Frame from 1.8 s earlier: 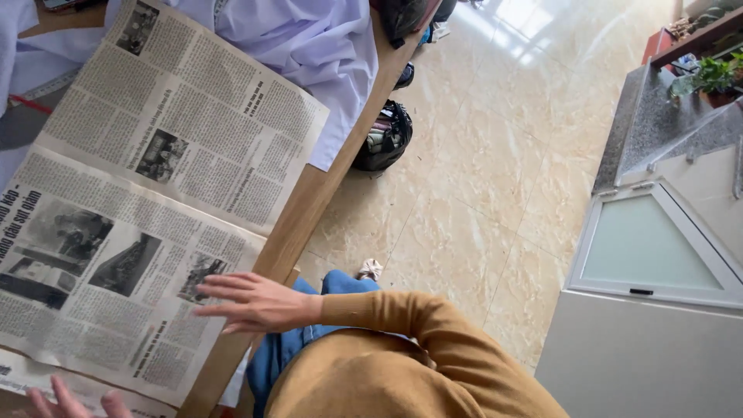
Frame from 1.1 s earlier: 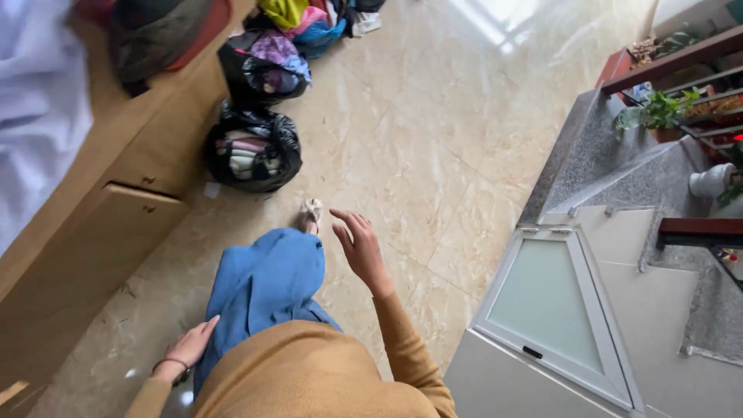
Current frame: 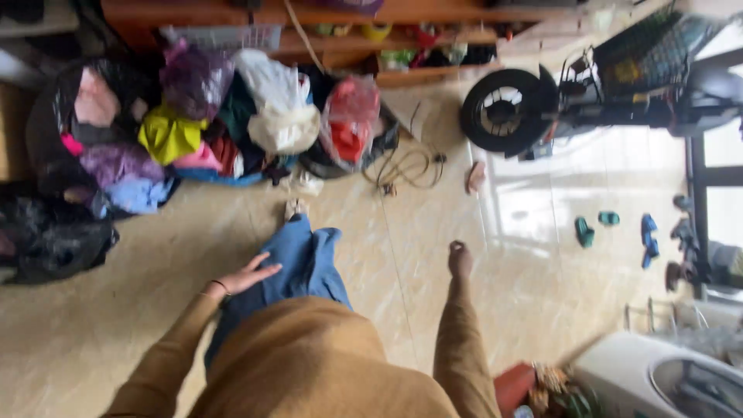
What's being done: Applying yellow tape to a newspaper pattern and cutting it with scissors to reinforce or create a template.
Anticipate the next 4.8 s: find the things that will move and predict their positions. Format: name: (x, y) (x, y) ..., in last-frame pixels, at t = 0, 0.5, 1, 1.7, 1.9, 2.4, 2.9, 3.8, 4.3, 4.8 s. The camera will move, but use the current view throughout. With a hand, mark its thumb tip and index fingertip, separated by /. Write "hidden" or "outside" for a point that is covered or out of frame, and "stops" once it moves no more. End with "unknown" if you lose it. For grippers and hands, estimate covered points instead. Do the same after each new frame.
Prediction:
yellow tape roll: (375, 31) (375, 31) (360, 36) (346, 172) (248, 290) outside outside hidden hidden hidden
left hand: (282, 268)/(266, 253) (342, 235)/(321, 219) (349, 211)/(343, 200) (344, 216)/(337, 210) (257, 281)/(255, 258) outside outside unknown
right hand: (449, 239)/(451, 240) (383, 130)/(381, 123) (359, 48)/(364, 40) (356, 177)/(347, 173) (278, 270)/(261, 264) outside outside unknown

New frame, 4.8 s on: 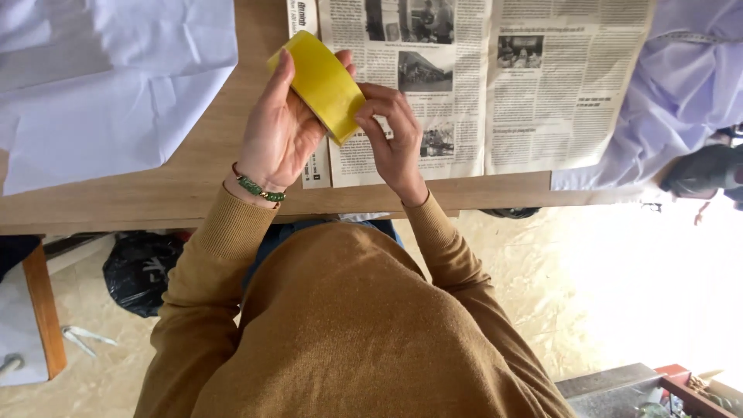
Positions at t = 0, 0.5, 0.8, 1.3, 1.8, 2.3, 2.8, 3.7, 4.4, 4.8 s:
yellow tape roll: (322, 87) (317, 81) (322, 80) (323, 67) (343, 56) (353, 60) (353, 67) (340, 70) (306, 70) (298, 72)
left hand: (283, 58)/(319, 45) (281, 49)/(321, 36) (290, 50)/(327, 39) (335, 88)/(343, 30) (351, 94)/(346, 56) (348, 86)/(352, 59) (340, 88)/(351, 72) (360, 115)/(345, 70) (349, 114)/(327, 76) (341, 114)/(316, 76)
right hand: (359, 113)/(360, 115) (360, 104)/(364, 98) (369, 97)/(369, 99) (362, 110)/(353, 94) (371, 108)/(362, 86) (374, 111)/(367, 85) (366, 122)/(367, 91) (375, 113)/(380, 81) (347, 86)/(350, 89) (344, 89)/(338, 83)

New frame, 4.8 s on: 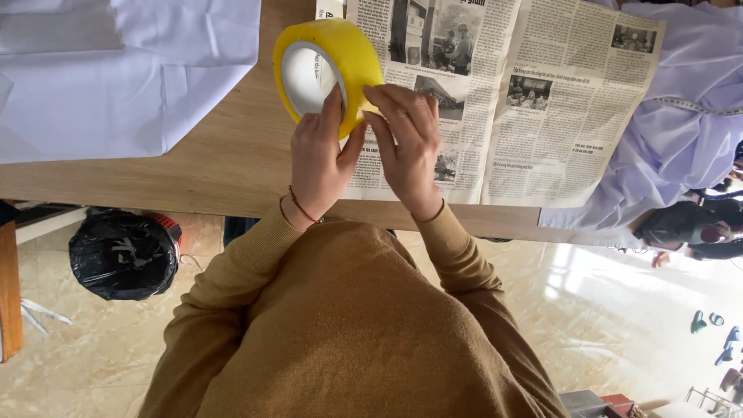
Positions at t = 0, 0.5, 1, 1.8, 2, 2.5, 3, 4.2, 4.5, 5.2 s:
yellow tape roll: (327, 78) (310, 73) (283, 82) (283, 86) (272, 83) (274, 104) (258, 118) (303, 59) (285, 65) (288, 72)
open newspaper sheet: (499, 99) (499, 99) (499, 99) (499, 99) (499, 99) (499, 99) (499, 99) (488, 110) (491, 111) (464, 108)
left hand: (360, 124)/(342, 84) (355, 114)/(333, 69) (321, 120)/(299, 88) (299, 120)/(289, 86) (294, 123)/(277, 90) (287, 128)/(281, 99) (240, 115)/(230, 82) (286, 44)/(286, 49) (261, 49)/(270, 49) (272, 63)/(279, 56)
right hand: (372, 102)/(368, 96) (362, 89)/(357, 91) (314, 101)/(318, 82) (324, 74)/(324, 68) (315, 80)/(317, 79) (321, 80)/(321, 96) (282, 98)/(283, 109) (468, 115)/(498, 92) (512, 74)/(536, 47) (530, 15)/(535, 1)

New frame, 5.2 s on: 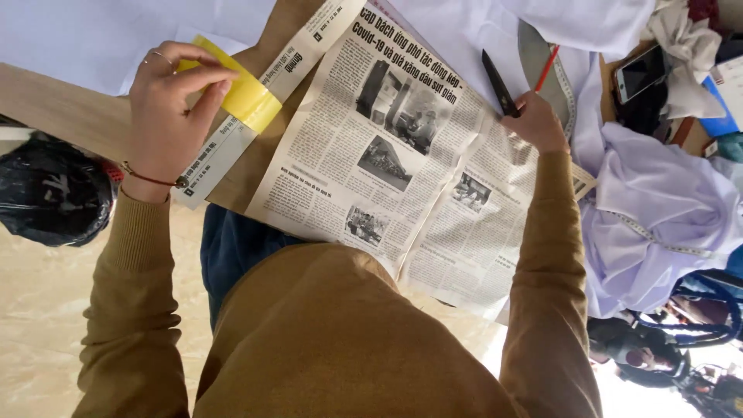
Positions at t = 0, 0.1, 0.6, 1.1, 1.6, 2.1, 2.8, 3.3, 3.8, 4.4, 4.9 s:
yellow tape roll: (238, 88) (236, 87) (218, 87) (210, 94) (208, 95) (200, 95) (185, 107) (217, 94) (149, 13) (122, 44) (122, 44)
large black scissors: (506, 95) (506, 88) (623, 82) (327, 205) (349, 165) (303, 91) (279, 76) (439, 5) (461, 12) (470, 61) (470, 61)
narrow newspaper strip: (282, 72) (282, 72) (282, 72) (282, 72) (282, 72) (282, 72) (282, 72) (282, 72) (282, 72) (282, 72) (233, 95)
left hand: (224, 75)/(234, 71) (227, 78)/(236, 72) (225, 79)/(233, 76) (220, 83)/(227, 67) (219, 72)/(224, 68) (216, 71)/(226, 65) (196, 70)/(211, 34) (248, 116)/(237, 11) outside (223, 109)/(247, 90) (228, 162)/(224, 124)
right hand: (504, 119)/(513, 109) (507, 113)/(517, 107) (726, 28)/(699, 7) (425, 182)/(390, 155) (469, 214)/(413, 143) (388, 124)/(378, 45) (359, 102)/(341, 41) (445, 45)/(469, 1) (473, 44)/(481, 11) (434, 30)/(443, 28) (392, 46)/(395, 49)

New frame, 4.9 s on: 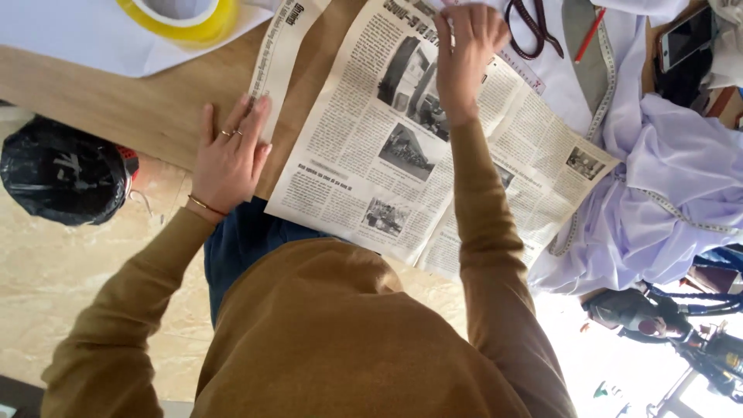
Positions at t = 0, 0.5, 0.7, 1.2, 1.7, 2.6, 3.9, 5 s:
open newspaper sheet: (447, 151) (447, 151) (455, 142) (473, 163) (450, 188) stops
narrow newspaper strip: (273, 70) (283, 57) (298, 49) (328, 69) (315, 74) (287, 136) stops
left hand: (267, 142)/(265, 102) (280, 126)/(271, 89) (291, 124)/(286, 82) (308, 128)/(310, 91) (304, 137)/(332, 116) (295, 135)/(319, 117) (289, 183)/(308, 137) (284, 189)/(311, 139)
right hand: (439, 11)/(442, 14) (454, 6)/outside (374, 119)/(401, 79) (384, 125)/(396, 103) (327, 109)/(328, 106) (303, 160)/(335, 129) (285, 175)/(319, 133) (292, 170)/(320, 133)

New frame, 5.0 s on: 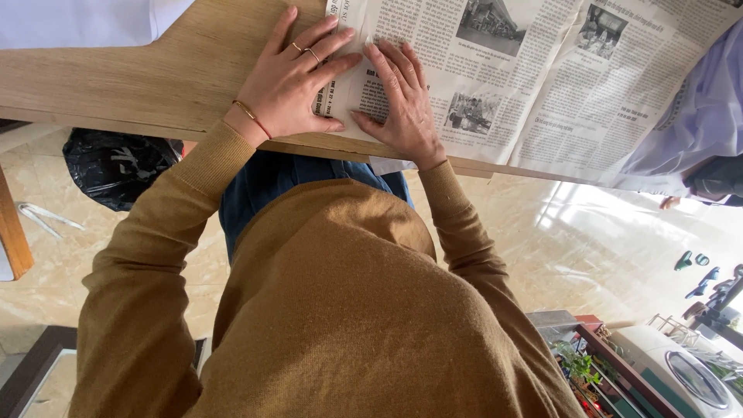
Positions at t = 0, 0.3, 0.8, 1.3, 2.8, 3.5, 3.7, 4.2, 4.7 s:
left hand: (342, 128)/(359, 60) (343, 129)/(358, 58) (343, 127)/(360, 68) (347, 125)/(361, 66) (349, 129)/(360, 66) (353, 129)/(358, 63) (344, 141)/(357, 63) (353, 101)/(360, 65) (350, 102)/(361, 66)
right hand: (347, 104)/(370, 48) (348, 103)/(369, 48) (348, 104)/(369, 48) (348, 106)/(371, 47) (342, 93)/(376, 74) (334, 107)/(363, 60) (331, 111)/(363, 54) (352, 92)/(378, 43) (343, 86)/(382, 38)

